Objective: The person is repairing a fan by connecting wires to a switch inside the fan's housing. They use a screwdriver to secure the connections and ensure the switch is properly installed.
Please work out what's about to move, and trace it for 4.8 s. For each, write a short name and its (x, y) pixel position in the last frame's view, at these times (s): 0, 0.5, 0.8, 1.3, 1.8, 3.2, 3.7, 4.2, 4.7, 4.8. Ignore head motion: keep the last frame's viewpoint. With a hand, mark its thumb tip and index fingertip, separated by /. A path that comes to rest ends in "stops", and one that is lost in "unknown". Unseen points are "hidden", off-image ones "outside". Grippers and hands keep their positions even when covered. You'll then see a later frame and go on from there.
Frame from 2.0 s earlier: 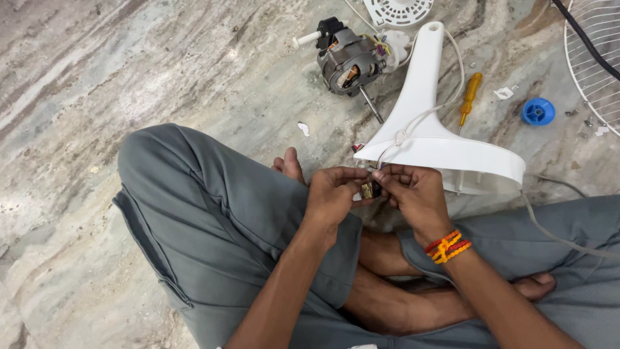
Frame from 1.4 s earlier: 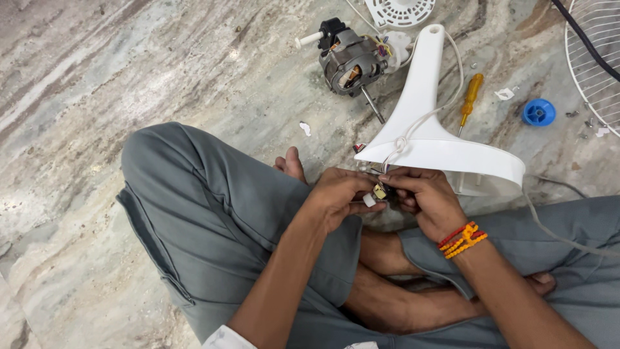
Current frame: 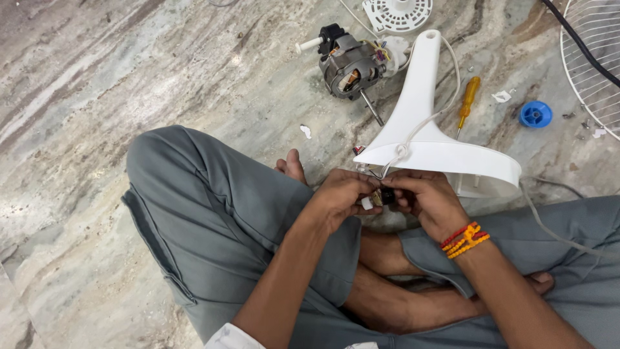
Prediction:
black switch block with white buttons: (380, 198) (380, 195) (381, 197) (380, 195) (376, 197) (374, 189) (369, 190) stops
left hand: (373, 185)/(380, 187) (374, 184)/(381, 188) (375, 185)/(381, 187) (375, 179)/(383, 185) (372, 178)/(372, 190) (364, 176)/(363, 164) (367, 174)/(354, 159) (368, 174)/(358, 161) (367, 173)/(356, 160) (365, 171)/(350, 159)
right hand: (391, 182)/(388, 184) (391, 183)/(389, 185) (391, 184)/(390, 184) (398, 190)/(394, 184) (383, 203)/(383, 189) (382, 189)/(381, 175) (379, 193)/(373, 179) (384, 206)/(378, 178) stops

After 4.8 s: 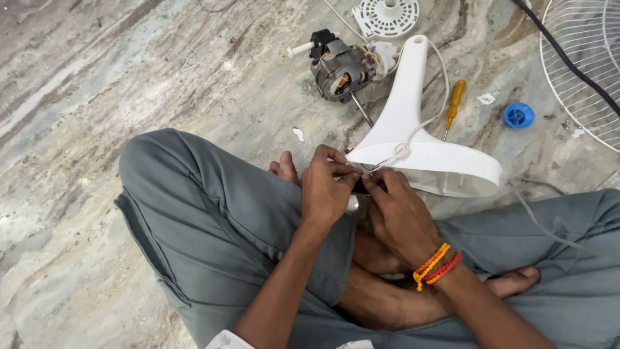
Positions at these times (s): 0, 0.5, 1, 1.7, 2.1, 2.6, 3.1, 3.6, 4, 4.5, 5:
white plastic fan housing: (411, 143) (411, 143) (411, 143) (411, 143) (416, 139) (434, 127) (461, 115) (453, 130) (438, 148) (424, 175) (438, 184)
black switch block with white buttons: (359, 190) (363, 191) (369, 190) (384, 189) (399, 177) (456, 147) (524, 160) (557, 139) (470, 200) (421, 217) (470, 231)
left hand: (356, 172)/(342, 160) (360, 175)/(346, 162) (355, 170)/(340, 171) (357, 158)/(347, 156) (366, 169)/(355, 146) (372, 139)/(369, 145) (378, 129)/(374, 143) (384, 138)/(380, 143) (372, 137)/(369, 134) (368, 154)/(376, 138) (345, 131)/(389, 135)
right hand: (375, 204)/(363, 177) (372, 189)/(370, 177) (380, 191)/(383, 179) (394, 203)/(396, 174) (408, 199)/(404, 172) (457, 170)/(438, 159) (520, 191)/(488, 169) (561, 165)/(522, 145) (470, 230)/(464, 209) (426, 248)/(416, 220) (464, 257)/(460, 227)

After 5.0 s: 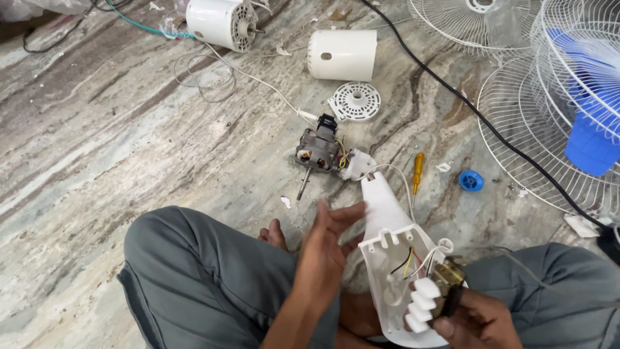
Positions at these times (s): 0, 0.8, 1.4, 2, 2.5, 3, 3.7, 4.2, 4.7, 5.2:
white plastic fan housing: (397, 254) (409, 281) (396, 243) (392, 235) (395, 225) (399, 220) (418, 209) (416, 220) (413, 223) (415, 215)
black switch block with white buttons: (437, 295) (453, 348) (453, 300) (430, 233) (447, 270) (429, 281) (433, 258) (432, 242) (432, 231) (435, 237)
left hand: (319, 211)/(357, 212) (376, 189)/(372, 179) (342, 160)/(364, 161) (374, 254)/(355, 194) (371, 225)/(348, 191) (377, 230)/(354, 187) (367, 240)/(362, 190) (395, 305)/(353, 186) (370, 272)/(361, 206) (369, 242)/(355, 203)
right hand: (436, 322)/(428, 291) (464, 344)/(450, 316) (450, 336)/(430, 291) (430, 271)/(421, 232) (470, 296)/(446, 249) (464, 301)/(437, 252) (462, 286)/(445, 241) (450, 268)/(445, 225) (450, 262)/(447, 213) (452, 270)/(445, 232)

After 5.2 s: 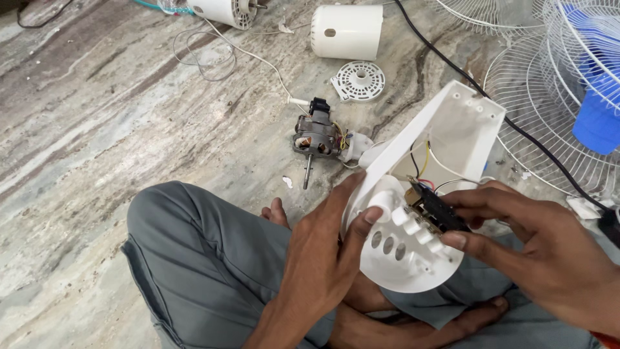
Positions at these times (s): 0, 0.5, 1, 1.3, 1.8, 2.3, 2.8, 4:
white plastic fan housing: (418, 186) (411, 179) (404, 173) (404, 172) (406, 166) (395, 176) (396, 171) (398, 179)
black switch block with white buttons: (436, 213) (411, 232) (404, 227) (400, 227) (404, 223) (393, 234) (387, 229) (387, 236)
white cylindrical capacitor: (384, 199) (384, 199) (384, 199) (384, 199) (384, 199) (384, 199) (384, 199) (422, 170)
left hand: (372, 213)/(359, 176) (365, 198)/(350, 176) (353, 191)/(358, 184) (350, 190)/(358, 187) (381, 217)/(364, 187) (383, 232)/(355, 194) (379, 223)/(354, 193) (381, 231)/(357, 197)
right hand: (452, 244)/(447, 209) (428, 255)/(425, 215) (422, 252)/(417, 212) (421, 250)/(413, 211) (415, 251)/(412, 217) (406, 258)/(404, 219) (437, 255)/(433, 235) (426, 195)/(420, 146)

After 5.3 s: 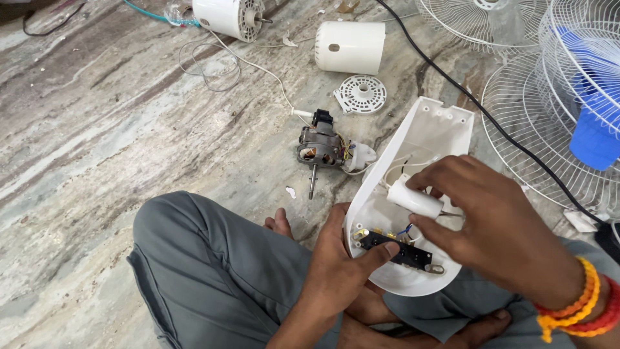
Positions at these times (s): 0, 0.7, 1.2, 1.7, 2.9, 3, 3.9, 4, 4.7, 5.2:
white plastic fan housing: (409, 192) (414, 187) (414, 189) (420, 192) (427, 197) (425, 197) (422, 192) (425, 192) (404, 194) (390, 184)
black switch block with white buttons: (397, 251) (382, 247) (394, 252) (403, 254) (419, 258) (418, 258) (422, 250) (418, 249) (376, 242) (351, 226)
white cylindrical capacitor: (416, 199) (394, 216) (390, 221) (407, 223) (425, 221) (427, 221) (423, 212) (424, 212) (434, 198) (379, 196)
left hand: (395, 246)/(372, 213) (395, 251)/(377, 213) (401, 252)/(379, 215) (404, 251)/(383, 218) (417, 256)/(394, 230) (414, 257)/(392, 226) (419, 249)/(389, 217) (419, 250)/(391, 213) (371, 237)/(341, 202) (347, 215)/(334, 181)
right hand: (415, 224)/(416, 190) (380, 234)/(403, 214) (377, 240)/(402, 227) (399, 244)/(421, 237) (412, 238)/(436, 234) (413, 238)/(439, 238) (422, 232)/(444, 219) (411, 234)/(439, 213) (462, 205)/(439, 180) (404, 204)/(387, 181)

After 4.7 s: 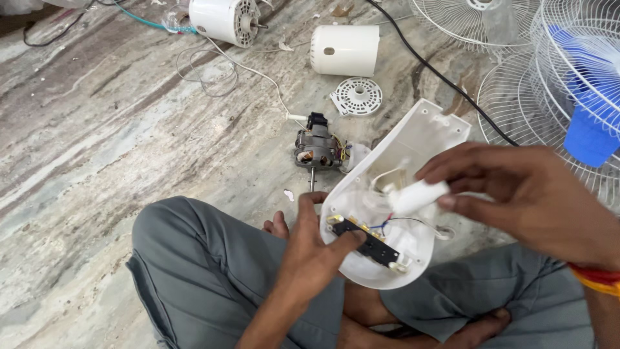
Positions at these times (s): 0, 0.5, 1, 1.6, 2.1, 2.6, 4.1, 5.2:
white plastic fan housing: (392, 194) (378, 185) (361, 180) (359, 181) (363, 188) (361, 184) (365, 187) (366, 185)
black switch block with white buttons: (366, 242) (341, 227) (317, 215) (320, 213) (321, 218) (322, 216) stops
white cylindrical capacitor: (418, 197) (366, 197) (355, 183) (393, 166) (386, 165) (378, 165) (363, 179) (376, 168)
left hand: (361, 237)/(331, 203) (336, 216)/(323, 183) (309, 196)/(306, 184) (313, 194)/(310, 181) (315, 200)/(312, 189) (314, 197)/(312, 184) (317, 196)/(314, 186) (318, 194)/(318, 184)
right hand: (446, 204)/(424, 179) (391, 204)/(373, 182) (375, 191)/(356, 173) (431, 170)/(398, 149) (387, 200)/(370, 176) (376, 184)/(377, 150) (354, 207)/(343, 177) (370, 196)/(350, 158)

